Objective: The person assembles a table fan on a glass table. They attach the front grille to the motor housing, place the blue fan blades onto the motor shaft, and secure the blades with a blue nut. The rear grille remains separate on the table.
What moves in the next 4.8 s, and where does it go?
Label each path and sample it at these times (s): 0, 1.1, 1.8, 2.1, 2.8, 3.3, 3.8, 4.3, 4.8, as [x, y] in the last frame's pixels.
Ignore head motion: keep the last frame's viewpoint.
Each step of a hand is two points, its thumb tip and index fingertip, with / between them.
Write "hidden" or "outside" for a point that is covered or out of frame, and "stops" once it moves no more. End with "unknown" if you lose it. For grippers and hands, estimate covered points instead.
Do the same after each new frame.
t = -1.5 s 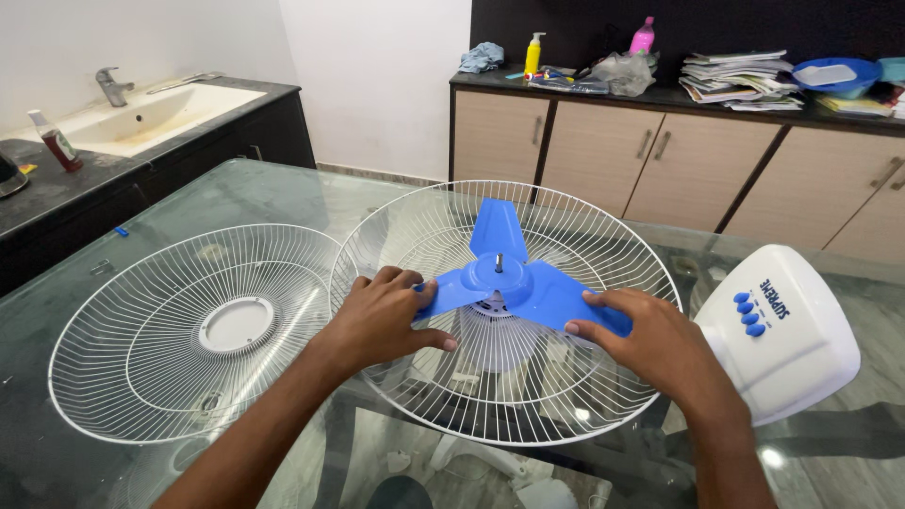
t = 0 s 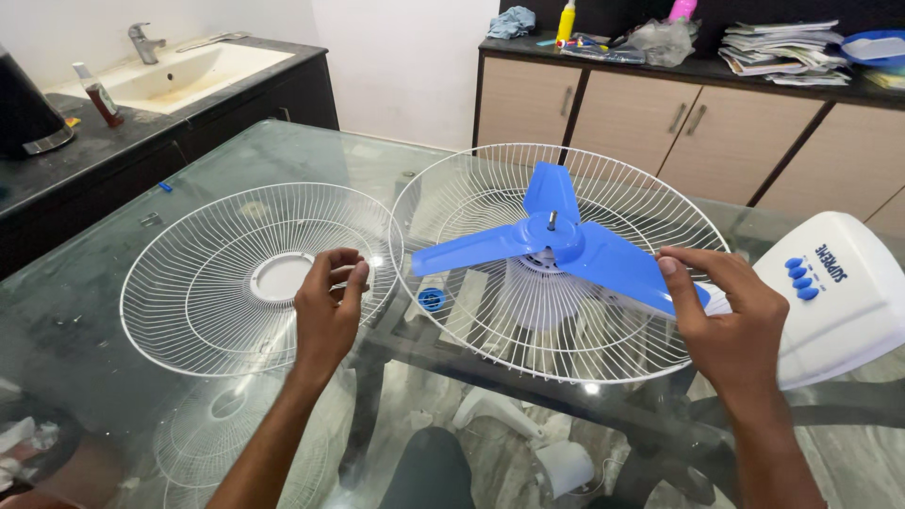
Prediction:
blue blade nut: [431, 300] [431, 300] [431, 300] [433, 302] [426, 323] [366, 301] [326, 281] [445, 203] [541, 213]
left hand: [364, 266]/[358, 256] [400, 333]/[393, 314] [410, 353]/[401, 319] [434, 334]/[422, 294] [422, 348]/[432, 325] [349, 333]/[355, 299] [275, 321]/[302, 289] [442, 241]/[431, 197] [556, 265]/[535, 183]
right hand: [667, 262]/[670, 253] [556, 439]/[551, 423] [564, 424]/[588, 391] [553, 436]/[572, 405] [549, 435]/[570, 402] [603, 421]/[627, 393] [700, 441]/[709, 421] [671, 327]/[683, 298] [616, 246]/[627, 208]

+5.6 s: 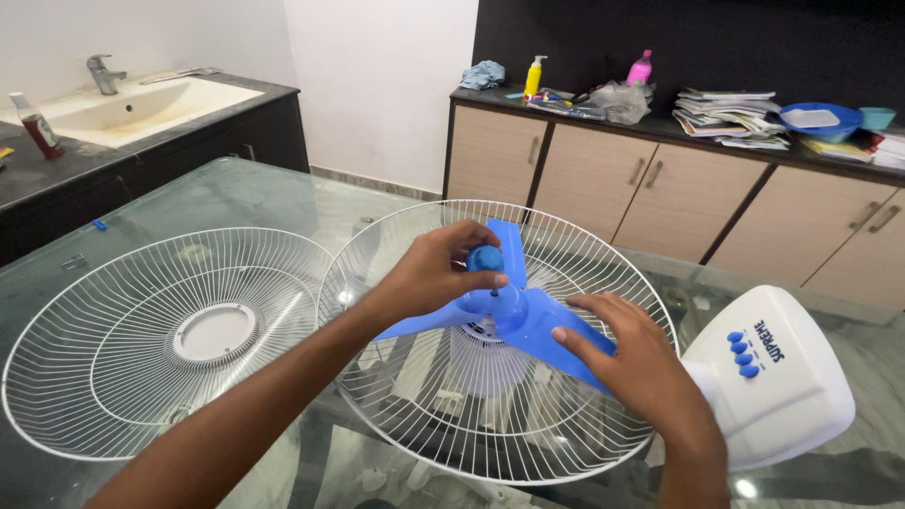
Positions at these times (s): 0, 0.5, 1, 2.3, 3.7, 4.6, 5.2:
blue blade nut: [485, 262] [499, 270] [501, 282] [494, 273] [499, 281] stops
left hand: [501, 286]/[495, 251] [508, 297]/[508, 261] [501, 301]/[504, 269] [495, 274]/[491, 268] [500, 287]/[514, 271] [493, 279]/[517, 258] [494, 280]/[505, 247]
right hand: [558, 333]/[574, 300] [553, 348]/[569, 307] [610, 311]/[634, 279] [608, 319]/[623, 293] stops

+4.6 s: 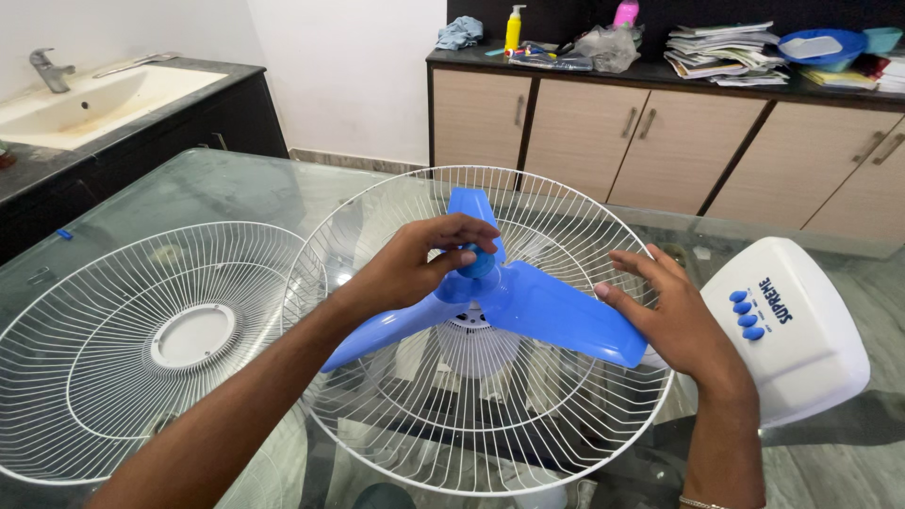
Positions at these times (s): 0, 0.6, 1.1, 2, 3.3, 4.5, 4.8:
left hand: [470, 259]/[494, 233] [471, 259]/[480, 222] [486, 273]/[470, 248] [460, 257]/[493, 224] [455, 252]/[494, 230] [462, 261]/[469, 240] [460, 255]/[490, 221]
right hand: [598, 293]/[613, 263] [598, 292]/[613, 261] [596, 290]/[610, 260] [596, 286]/[611, 258] [599, 297]/[627, 255] [604, 290]/[634, 246] [601, 292]/[633, 245]

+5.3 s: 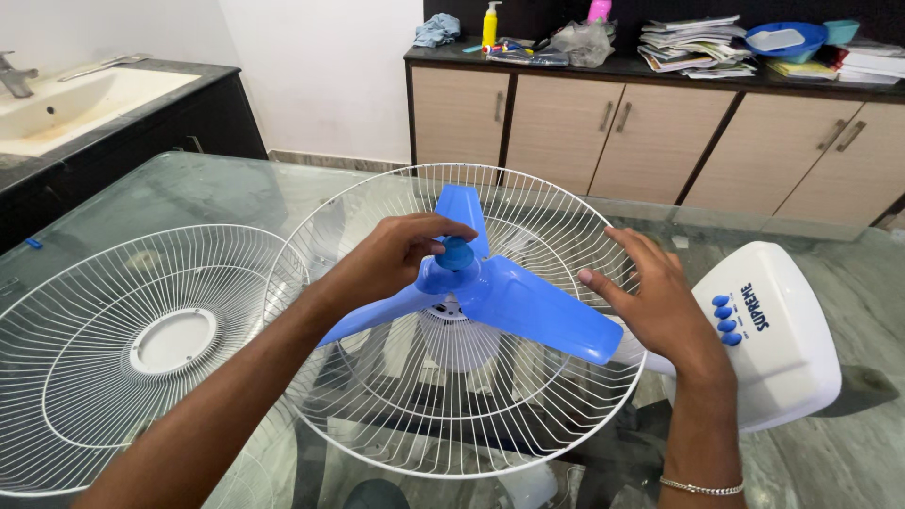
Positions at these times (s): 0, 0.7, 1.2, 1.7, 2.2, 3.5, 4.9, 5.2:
blue blade nut: [454, 254] [462, 282] [458, 296] [462, 293] [459, 295] [469, 291] stops
blue three-blade fan propeller: [455, 277] [465, 296] [460, 308] [464, 303] [462, 302] [473, 296] stops
white table fan body with attached wire grille: [550, 325] [556, 321] [554, 319] [561, 311] [559, 311] [565, 302] stops
left hand: [448, 264]/[475, 231] [453, 292]/[473, 270] [450, 304]/[466, 284] [453, 306]/[465, 277] [457, 312]/[452, 275] [464, 308]/[466, 280] [445, 303]/[462, 282] [460, 304]/[451, 287]
right hand: [580, 278]/[612, 232] [635, 275]/[633, 242] [627, 282]/[630, 248] [634, 283]/[639, 249] [631, 285]/[632, 259] [635, 281]/[656, 240] [624, 290]/[639, 268] [621, 293]/[639, 271]

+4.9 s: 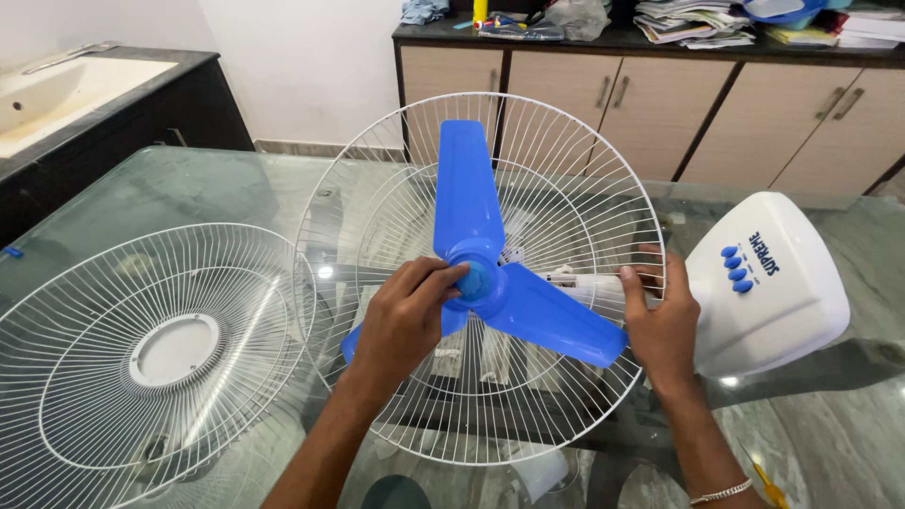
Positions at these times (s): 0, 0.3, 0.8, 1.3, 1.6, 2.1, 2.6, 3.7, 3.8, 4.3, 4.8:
left hand: [445, 290]/[463, 268] [461, 291]/[451, 274] [468, 295]/[466, 265] [480, 308]/[466, 267] [471, 304]/[472, 266] [482, 305]/[442, 293] [480, 305]/[480, 271] [467, 304]/[470, 277] [476, 302]/[459, 279] [476, 304]/[460, 274] [488, 302]/[463, 276]

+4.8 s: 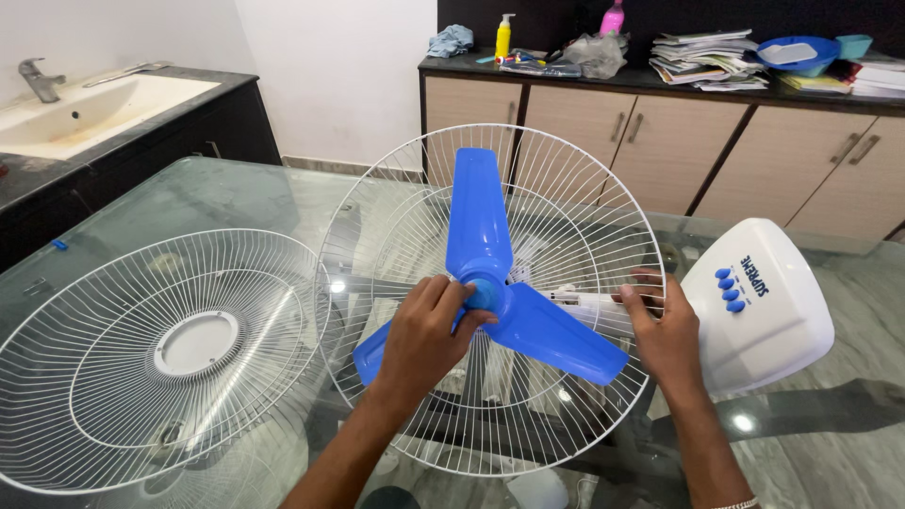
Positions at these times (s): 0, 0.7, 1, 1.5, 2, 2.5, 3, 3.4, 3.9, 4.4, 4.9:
left hand: [496, 318]/[474, 292] [467, 317]/[501, 296] [501, 321]/[470, 294] [468, 316]/[495, 281] [501, 316]/[462, 305] [467, 318]/[508, 298] [499, 321]/[473, 290] [469, 316]/[503, 289] [493, 318]/[463, 295] [476, 312]/[478, 287] [470, 316]/[486, 278]

